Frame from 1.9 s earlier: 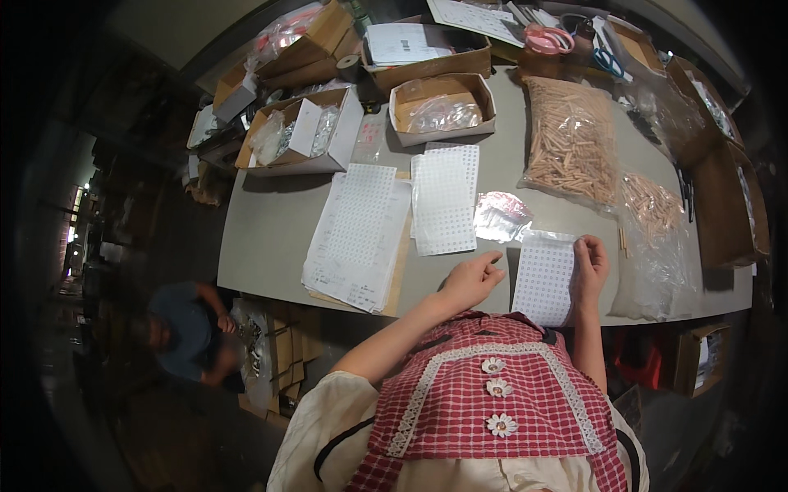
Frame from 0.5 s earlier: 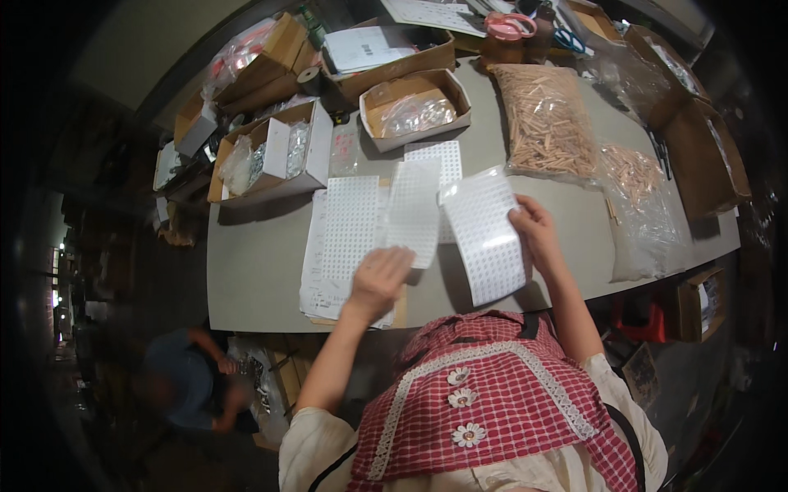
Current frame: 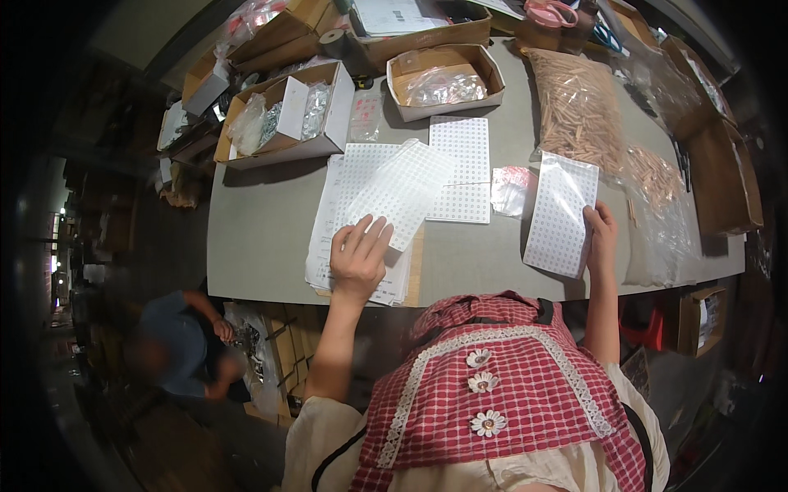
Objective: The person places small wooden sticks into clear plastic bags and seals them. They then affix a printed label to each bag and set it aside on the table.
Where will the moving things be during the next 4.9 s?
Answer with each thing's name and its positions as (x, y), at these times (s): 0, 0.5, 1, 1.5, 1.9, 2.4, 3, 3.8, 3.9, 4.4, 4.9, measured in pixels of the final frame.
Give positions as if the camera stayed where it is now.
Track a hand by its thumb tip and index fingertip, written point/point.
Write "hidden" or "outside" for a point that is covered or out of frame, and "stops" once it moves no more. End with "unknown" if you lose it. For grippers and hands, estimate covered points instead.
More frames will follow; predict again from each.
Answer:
white label sticker sheet: (561, 215) (565, 224) (562, 225) (561, 225) (560, 224) (560, 225) (560, 225) (525, 224) (512, 237) (516, 257) (514, 272)
partly used label sticker sheet: (401, 194) (419, 209) stops
left hand: (377, 247)/(390, 229) (395, 269)/(400, 258) (397, 267)/(406, 251) (387, 266)/(393, 250) (381, 263)/(387, 250) (381, 259)/(387, 249) (387, 255)/(393, 242) (461, 238)/(461, 220) (479, 235)/(480, 218) (501, 242)/(507, 235) (505, 265)/(514, 258)
right hand: (587, 207)/(583, 201) (590, 216)/(587, 210) (587, 217)/(585, 209) (587, 218)/(585, 209) (586, 217)/(585, 209) (585, 217)/(584, 208) (585, 217)/(584, 208) (555, 229)/(554, 219) (542, 240)/(539, 229) (547, 236)/(550, 215) (537, 252)/(535, 241)

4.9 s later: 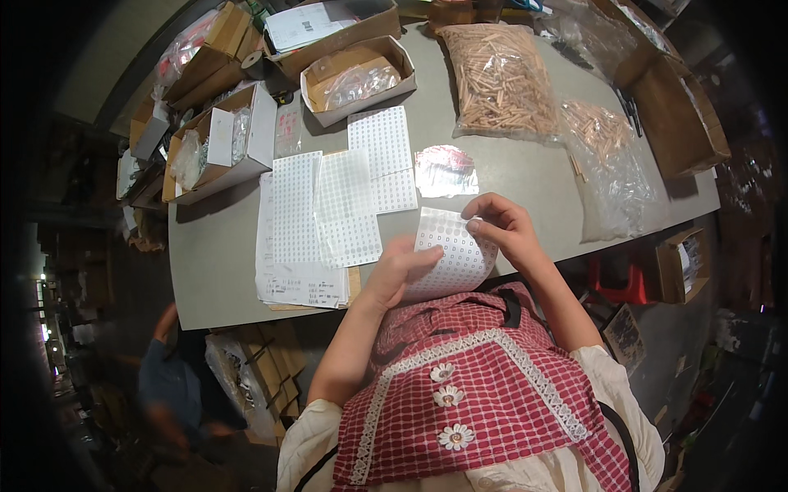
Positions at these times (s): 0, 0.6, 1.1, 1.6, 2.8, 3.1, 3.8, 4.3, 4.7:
white label sticker sheet: (449, 252) (437, 255) (433, 258) (429, 254) (426, 249) (427, 249) (439, 243) (450, 246) (444, 252)
small clear zip bag: hidden hidden hidden hidden hidden hidden (506, 177) (515, 182) (514, 141)
left hand: (436, 246)/(448, 238) (442, 254)/(448, 245) (433, 243)/(445, 243) (428, 242)/(439, 244) (419, 228)/(437, 230) (419, 227)/(435, 227) (420, 221)/(434, 223) (439, 232)/(447, 230) (444, 231)/(449, 235)
right hand: (469, 227)/(466, 216) (451, 245)/(451, 233) (447, 244)/(447, 235) (441, 243)/(441, 233) (439, 227)/(437, 217) (439, 229)/(437, 219) (509, 186)/(510, 179) (505, 191)/(507, 176) (455, 228)/(455, 216)

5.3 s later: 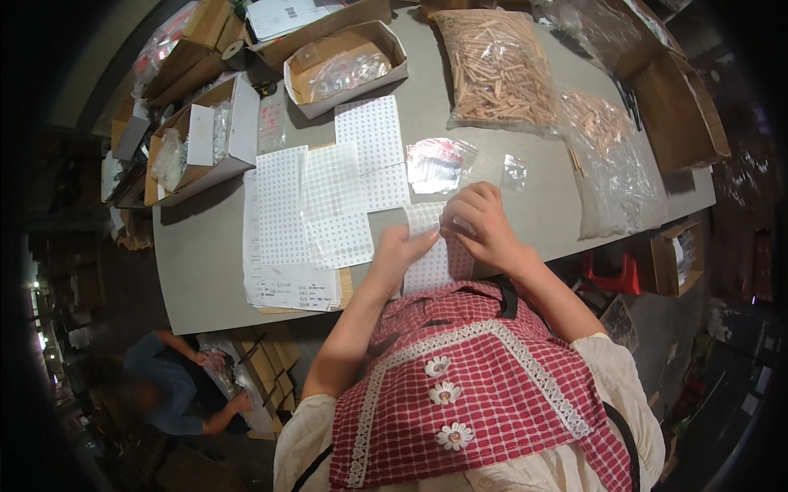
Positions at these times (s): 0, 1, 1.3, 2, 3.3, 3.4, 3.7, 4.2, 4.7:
small clear zip bag: hidden (448, 165) (473, 154) (510, 163) stops
small clear zip bag: hidden hidden hidden hidden (484, 166) (484, 169) (495, 178) stops
left hand: (435, 232)/(438, 242) (413, 224)/(424, 222) (419, 230)/(428, 227) (435, 232)/(445, 232) (420, 223)/(434, 222) (421, 223)/(434, 222) (433, 231)/(442, 223) stops
right hand: (446, 230)/(448, 218) (455, 182)/(458, 174) (474, 154)/(476, 146) (456, 236)/(455, 224) (485, 173)/(492, 158) (487, 175)/(493, 160) (461, 231)/(460, 216) (460, 234)/(456, 220) (455, 232)/(453, 221)

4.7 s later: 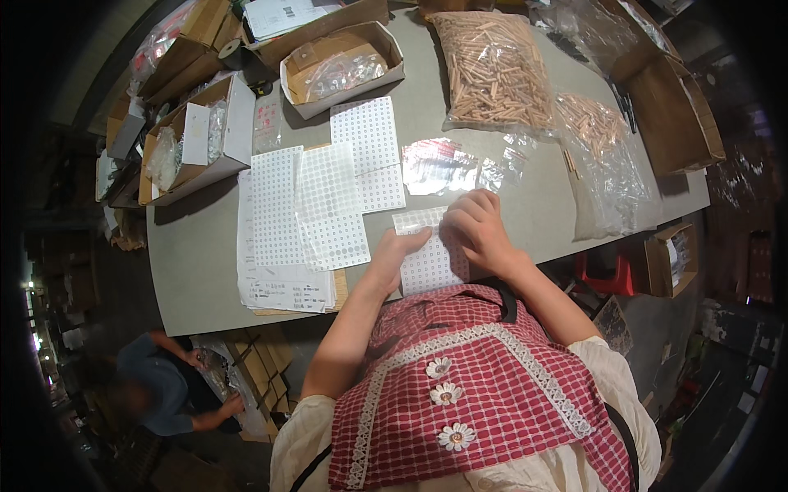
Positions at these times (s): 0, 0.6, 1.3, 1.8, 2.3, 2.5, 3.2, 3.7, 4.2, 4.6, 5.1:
small clear zip bag: hidden hidden hidden hidden hidden hidden hidden hidden (453, 160) (479, 163) (491, 168)
left hand: (428, 231)/(437, 227) (427, 229)/(436, 226) (422, 225)/(433, 220) (417, 222)/(426, 216) (413, 227)/(428, 222) (414, 227)/(427, 225) (413, 227)/(426, 223) (412, 225)/(426, 222) (410, 222)/(426, 218) (409, 223)/(422, 217) (410, 228)/(426, 222)
right hand: (450, 233)/(448, 222) (446, 232)/(446, 223) (444, 233)/(444, 221) (474, 165)/(477, 156) (444, 229)/(441, 216) (447, 230)/(442, 216) (447, 230)/(444, 219) (446, 229)/(443, 217) (458, 176)/(459, 172) (483, 164)/(490, 153) (449, 221)/(448, 212)

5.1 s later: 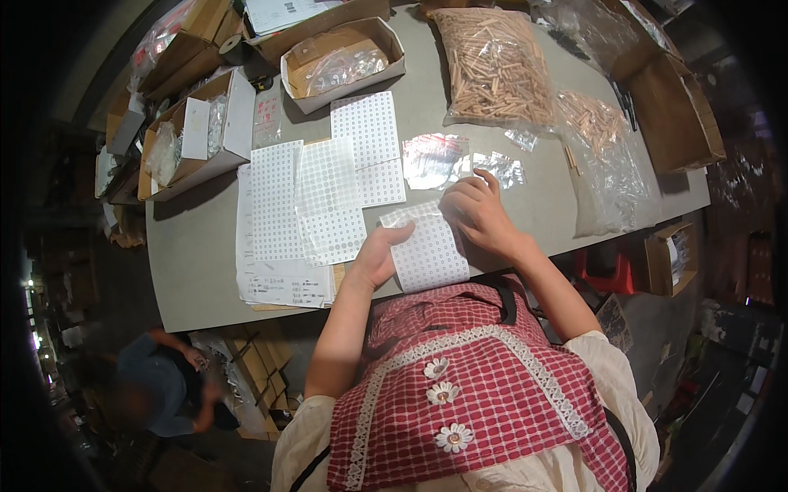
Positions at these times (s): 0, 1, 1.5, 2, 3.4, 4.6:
small clear zip bag: hidden (457, 155) (483, 156) (487, 158) hidden hidden
small clear zip bag: hidden hidden hidden hidden (453, 159) (483, 159)
left hand: (410, 223)/(426, 217) (409, 221)/(425, 216) (408, 221)/(425, 215) (408, 225)/(427, 224) (402, 221)/(422, 216) (391, 220)/(409, 211)
right hand: (450, 216)/(449, 207) (465, 165)/(467, 157) (484, 160)/(488, 148) (452, 218)/(453, 209) (460, 169)/(463, 164) (494, 177)/(503, 139)

